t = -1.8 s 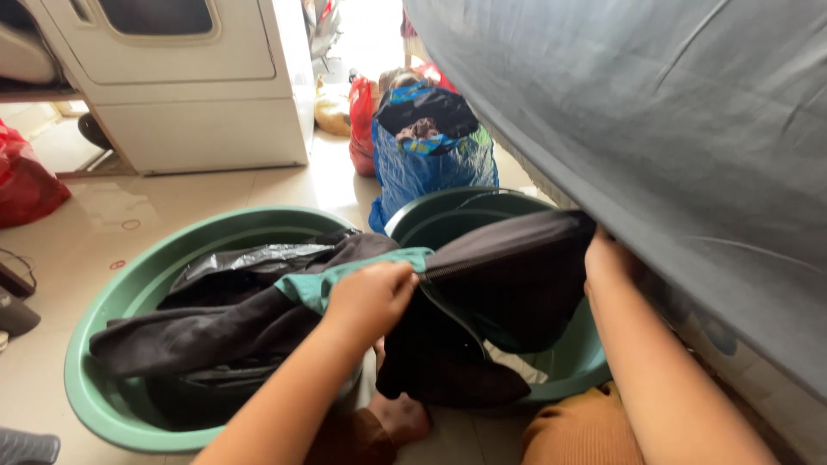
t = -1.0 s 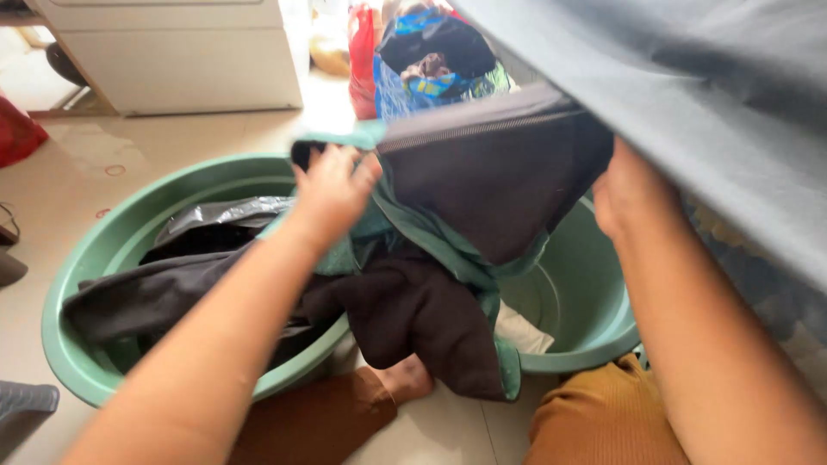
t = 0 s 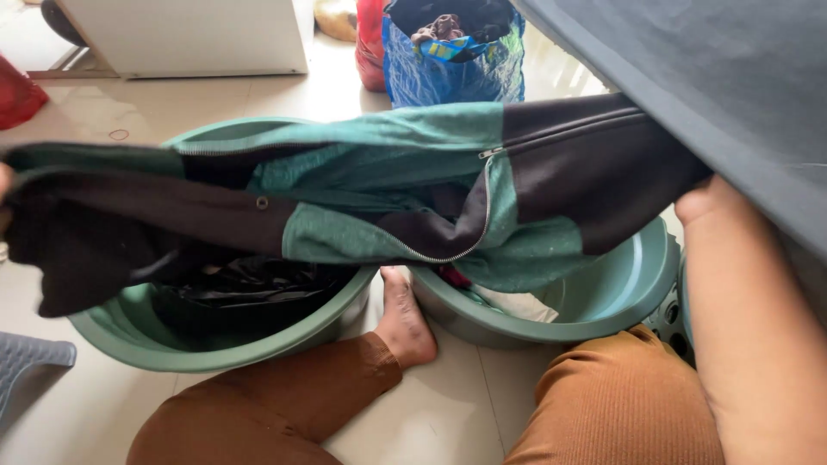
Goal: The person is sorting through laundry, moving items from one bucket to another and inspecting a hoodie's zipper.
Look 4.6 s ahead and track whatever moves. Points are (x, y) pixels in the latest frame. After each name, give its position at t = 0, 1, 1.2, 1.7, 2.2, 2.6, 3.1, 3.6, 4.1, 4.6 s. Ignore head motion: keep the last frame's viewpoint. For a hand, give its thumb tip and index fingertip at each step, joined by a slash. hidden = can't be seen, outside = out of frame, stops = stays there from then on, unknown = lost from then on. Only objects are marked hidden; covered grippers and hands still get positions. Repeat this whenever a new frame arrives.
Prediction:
teal and black zip hoodie: (375, 187) (383, 216) (373, 228) (371, 235) (374, 233) (364, 237) (338, 238) (328, 241) (323, 237) (316, 235)
right hand: (699, 132)/(684, 124) (716, 137)/(705, 135) (708, 135)/(700, 134) (706, 147)/(687, 146) (707, 168)/(715, 173) (678, 219)/(691, 213) (505, 258)/(505, 218) (500, 251)/(502, 230) (494, 255)/(504, 233) (499, 249)/(507, 228)

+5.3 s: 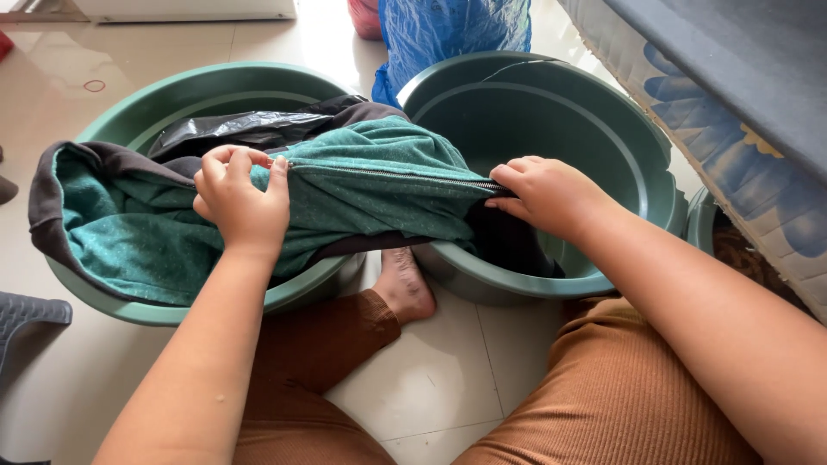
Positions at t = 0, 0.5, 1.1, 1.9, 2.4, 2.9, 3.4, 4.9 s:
left hand: (283, 162)/(266, 167) (261, 173)/(246, 179) (305, 219)/(303, 223) (306, 224)/(310, 227) (307, 227)/(311, 229) (306, 228)/(306, 230) stops
right hand: (491, 204)/(500, 180) (492, 204)/(503, 180) (521, 220)/(530, 198) (524, 221)/(533, 198) (525, 222)/(533, 198) (528, 222)/(534, 204) stops

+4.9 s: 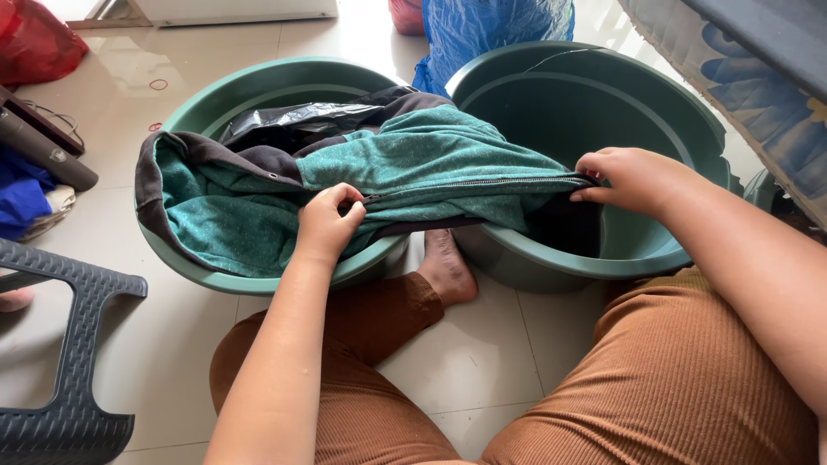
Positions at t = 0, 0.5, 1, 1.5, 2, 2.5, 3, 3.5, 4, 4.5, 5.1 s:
left hand: (358, 208)/(360, 205) (346, 198)/(340, 199) (336, 192)/(330, 196) (327, 194)/(320, 199) (341, 193)/(331, 201) (326, 189)/(316, 198) (305, 180)/(296, 188) (302, 179)/(292, 188) (308, 178)/(298, 188) (313, 179)/(303, 188) (318, 181)/(307, 190)
right hand: (576, 199)/(581, 182) (574, 199)/(578, 180) (576, 199)/(578, 180) (576, 198)/(579, 180) (578, 197)/(582, 179) (576, 199)/(579, 181) (573, 198)/(577, 180) (571, 199)/(575, 179) (597, 144)/(597, 131) (624, 136)/(625, 125) (628, 162)/(627, 151)

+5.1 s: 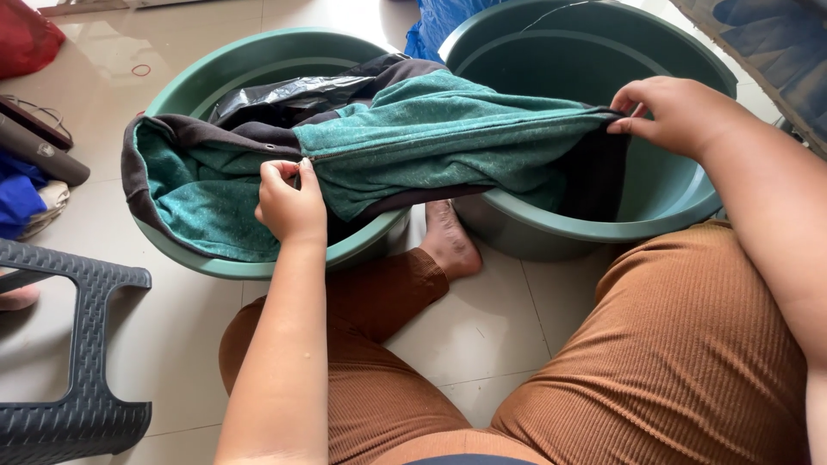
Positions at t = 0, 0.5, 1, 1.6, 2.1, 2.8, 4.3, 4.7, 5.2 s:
teal and black zip hoodie: (377, 142) (369, 148) (367, 149) (378, 144) (378, 144) (378, 144) (395, 151) (363, 171) (350, 161)
left hand: (304, 163)/(294, 173) (306, 173)/(303, 174) (301, 173)/(297, 174) (330, 168)/(314, 166) (439, 180)/(441, 172) (414, 190)/(404, 217) (386, 106)/(394, 103) (471, 221)/(479, 215) (478, 152)/(459, 140)
right hand: (623, 123)/(622, 113) (668, 166)/(676, 171) (665, 155)/(666, 159) (666, 153)/(667, 156) (655, 154)/(659, 155) (653, 151)/(659, 151) (599, 92)/(586, 92) (523, 194)/(538, 145) (486, 220)/(514, 162)

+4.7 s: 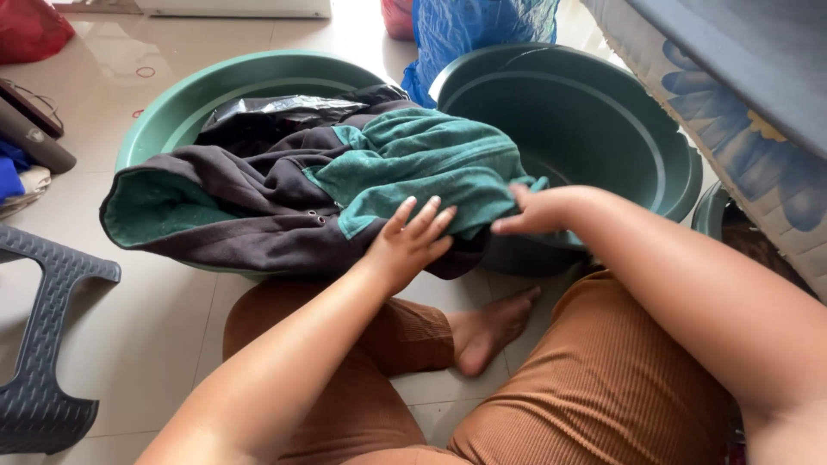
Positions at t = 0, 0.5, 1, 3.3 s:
teal and black zip hoodie: (342, 187) (326, 176) (386, 158) (381, 116)
left hand: (442, 245)/(449, 239) (448, 181)/(430, 167) (435, 165)/(384, 111) (231, 45)/(210, 26)
right hand: (494, 224)/(513, 180) (452, 245)/(485, 193) (533, 84)/(514, 68) (660, 53)/(685, 38)

